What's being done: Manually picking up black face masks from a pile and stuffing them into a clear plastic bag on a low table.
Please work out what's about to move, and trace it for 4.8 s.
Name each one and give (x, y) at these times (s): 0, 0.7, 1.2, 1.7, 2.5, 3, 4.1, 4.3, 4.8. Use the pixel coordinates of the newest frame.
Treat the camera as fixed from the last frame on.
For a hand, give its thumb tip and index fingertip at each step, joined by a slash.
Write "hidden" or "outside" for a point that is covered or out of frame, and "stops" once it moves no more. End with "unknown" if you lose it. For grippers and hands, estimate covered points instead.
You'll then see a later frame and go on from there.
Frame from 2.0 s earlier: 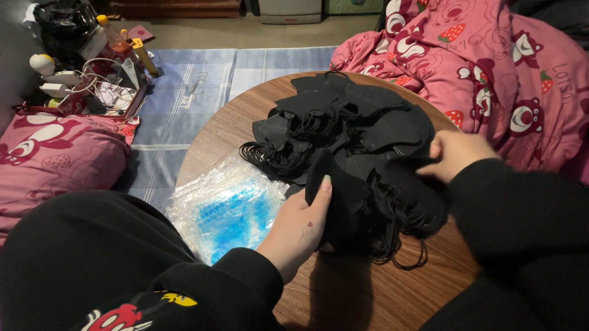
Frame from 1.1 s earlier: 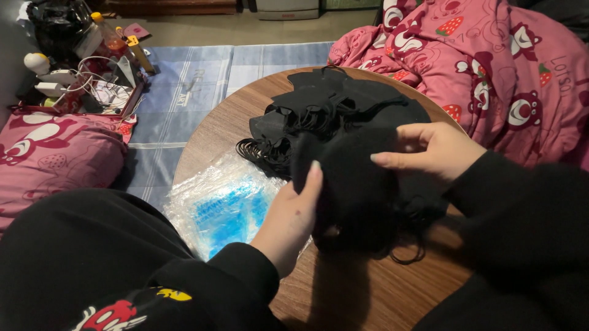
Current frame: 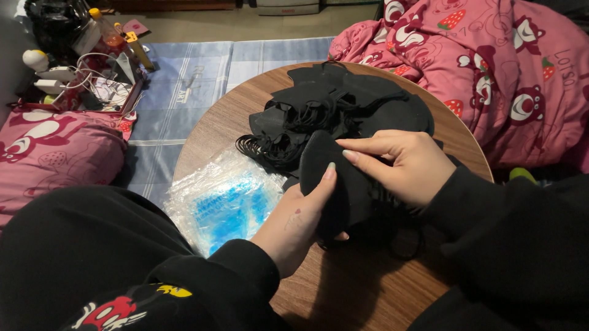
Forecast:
stack of black face masks: (339, 187) (348, 197) (339, 187) (334, 186) (338, 188) (333, 186) (322, 184) (323, 183) (337, 186)
black face mask: hidden hidden hidden (410, 170) (410, 170) (399, 130) (359, 140) (353, 157) (346, 182)
left hand: (331, 165)/(353, 192) (344, 193)/(347, 214) (328, 167)/(334, 199) (320, 167)/(332, 197) (327, 173)/(338, 201) (320, 168)/(335, 195) (312, 157)/(335, 175) (318, 155)/(345, 176) (332, 161)/(353, 187)
right hand: (355, 160)/(341, 148) (339, 188)/(321, 163) (359, 196)/(346, 147) (428, 182)/(432, 148) (428, 189)/(446, 160) (418, 115)/(419, 107) (393, 130)/(388, 119) (377, 137)/(370, 128) (359, 158)/(349, 146)

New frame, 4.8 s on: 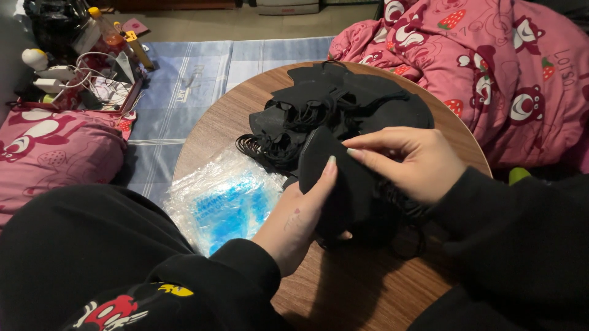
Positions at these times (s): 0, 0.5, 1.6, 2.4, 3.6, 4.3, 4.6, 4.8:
stack of black face masks: (337, 186) (348, 194) (335, 180) (334, 184) (333, 187) (327, 187) (337, 184) (345, 187)
black face mask: hidden hidden hidden (413, 171) (381, 181) (366, 154) (353, 177) (350, 185)
left hand: (332, 161)/(353, 187) (337, 178)/(352, 200) (312, 164)/(334, 184) (319, 166)/(339, 186) (328, 170)/(343, 193) (321, 159)/(346, 182) (332, 161)/(358, 188) (336, 164)/(359, 194)
right hand: (359, 158)/(349, 146) (354, 166)/(343, 131) (391, 183)/(382, 170) (431, 194)/(449, 161) (387, 160)/(385, 158) (387, 140)/(382, 130) (366, 154)/(355, 144) (362, 158)/(350, 147)

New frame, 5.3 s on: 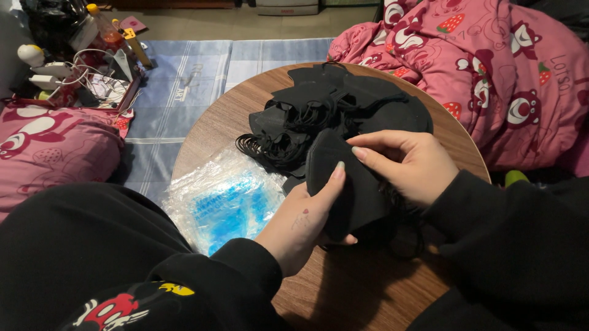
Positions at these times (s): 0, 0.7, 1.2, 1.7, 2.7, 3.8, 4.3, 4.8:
left hand: (340, 166)/(359, 193) (346, 187)/(350, 206) (334, 197)/(337, 187) (335, 197)/(336, 195) (334, 200)/(337, 198) (338, 191)/(338, 202) (339, 183)/(340, 201) (340, 181)/(340, 200)
right hand: (362, 157)/(351, 148) (336, 186)/(320, 157) (335, 173)/(336, 134) (336, 176)/(334, 138) (336, 178)/(333, 143) (332, 158)/(331, 140) (329, 97)/(344, 95) (322, 92)/(329, 90)

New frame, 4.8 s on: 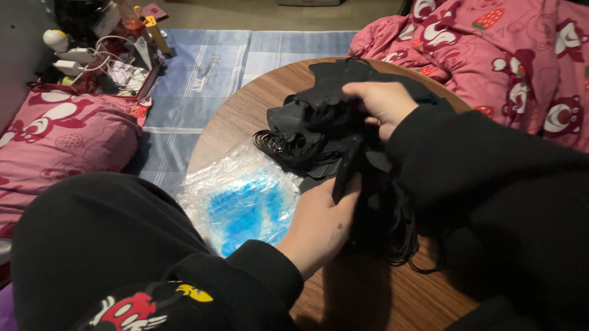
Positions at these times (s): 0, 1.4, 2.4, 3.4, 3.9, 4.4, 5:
stack of black face masks: (359, 188) (367, 190) (366, 194) (359, 188) (349, 188) (360, 192) (368, 197)
black face mask: hidden hidden hidden (411, 173) (397, 145) (377, 191) (376, 196)
left hand: (362, 184)/(359, 203) (362, 200)/(361, 199) (355, 201)/(356, 202) (357, 176)/(358, 203) (342, 160)/(368, 180) (359, 166)/(383, 184) (367, 170)/(384, 200)
right hand: (345, 90)/(352, 88) (364, 182)/(358, 153) (360, 185)/(356, 156) (415, 167)/(434, 152) (427, 126)/(433, 108) (384, 162)/(370, 145) (381, 164)/(372, 152)

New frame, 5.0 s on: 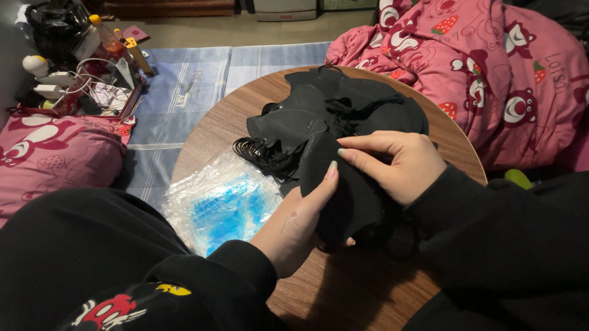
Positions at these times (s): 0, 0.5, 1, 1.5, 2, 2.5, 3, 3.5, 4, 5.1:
stack of black face masks: (341, 190) (346, 195) (342, 199) (324, 179) (349, 197) (351, 199) (351, 201) (343, 195) (327, 188) (342, 192)
black face mask: hidden hidden hidden hidden (386, 157) (386, 157) (388, 153) (398, 140) (356, 173) (348, 189)
left hand: (334, 163)/(356, 192) (339, 180)/(350, 205) (341, 191)/(345, 211) (315, 149)/(313, 178) (361, 181)/(352, 210) (359, 186)/(352, 218) (360, 186)/(352, 221) (332, 173)/(346, 201) (317, 156)/(353, 178) (337, 172)/(361, 192)
right hand: (351, 158)/(343, 147) (341, 167)/(333, 125) (334, 187)/(318, 151) (367, 174)/(364, 155) (377, 170)/(394, 131) (378, 170)/(405, 130) (389, 155)/(411, 118) (419, 114)/(428, 107) (366, 144)/(364, 128) (354, 154)/(350, 133)

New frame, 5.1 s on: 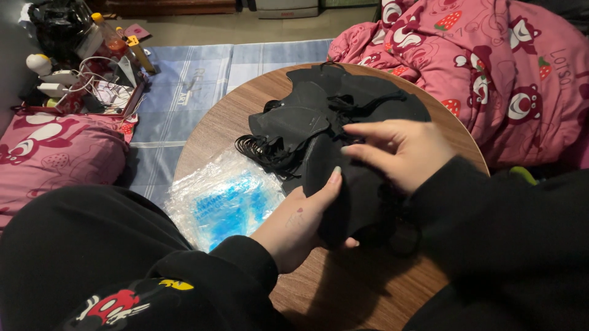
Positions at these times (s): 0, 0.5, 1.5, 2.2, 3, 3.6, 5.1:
stack of black face masks: (342, 191) (346, 200) (335, 184) (349, 193) (352, 193) (354, 193) (333, 180)
black face mask: hidden hidden hidden (388, 157) (385, 155) (390, 149) (344, 176)
left hand: (337, 171)/(361, 191) (341, 185)/(351, 207) (327, 153)/(333, 186) (366, 178)/(359, 210) (363, 179)/(356, 218) (363, 187)/(352, 219) (335, 163)/(355, 178)
right hand: (354, 153)/(350, 132) (329, 181)/(316, 142) (380, 183)/(373, 155) (390, 177)/(403, 147) (383, 165)/(401, 132) (401, 127)/(405, 122) (352, 154)/(343, 140)

